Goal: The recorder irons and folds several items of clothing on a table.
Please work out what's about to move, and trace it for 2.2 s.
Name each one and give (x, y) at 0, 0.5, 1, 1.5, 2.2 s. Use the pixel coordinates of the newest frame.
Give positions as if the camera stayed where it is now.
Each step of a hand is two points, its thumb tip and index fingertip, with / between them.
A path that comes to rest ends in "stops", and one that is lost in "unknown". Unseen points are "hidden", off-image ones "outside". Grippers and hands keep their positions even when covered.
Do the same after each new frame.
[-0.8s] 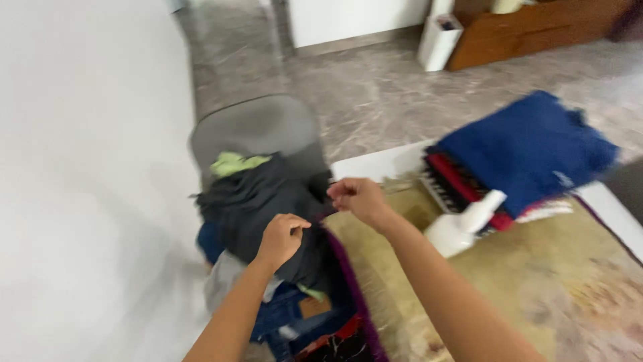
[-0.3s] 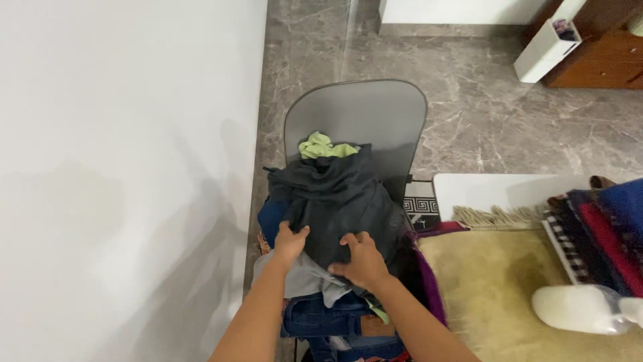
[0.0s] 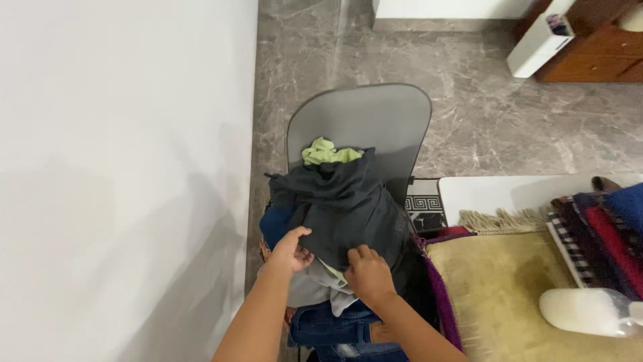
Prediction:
dark gray shirt: (340, 209) (438, 217) outside outside outside
light green garment: (328, 153) (377, 224) outside outside hidden
left hand: (309, 229)/(307, 237) (346, 141)/(355, 152) outside outside outside
right hand: (350, 269)/(352, 256) (491, 196)/(493, 196) outside outside outside

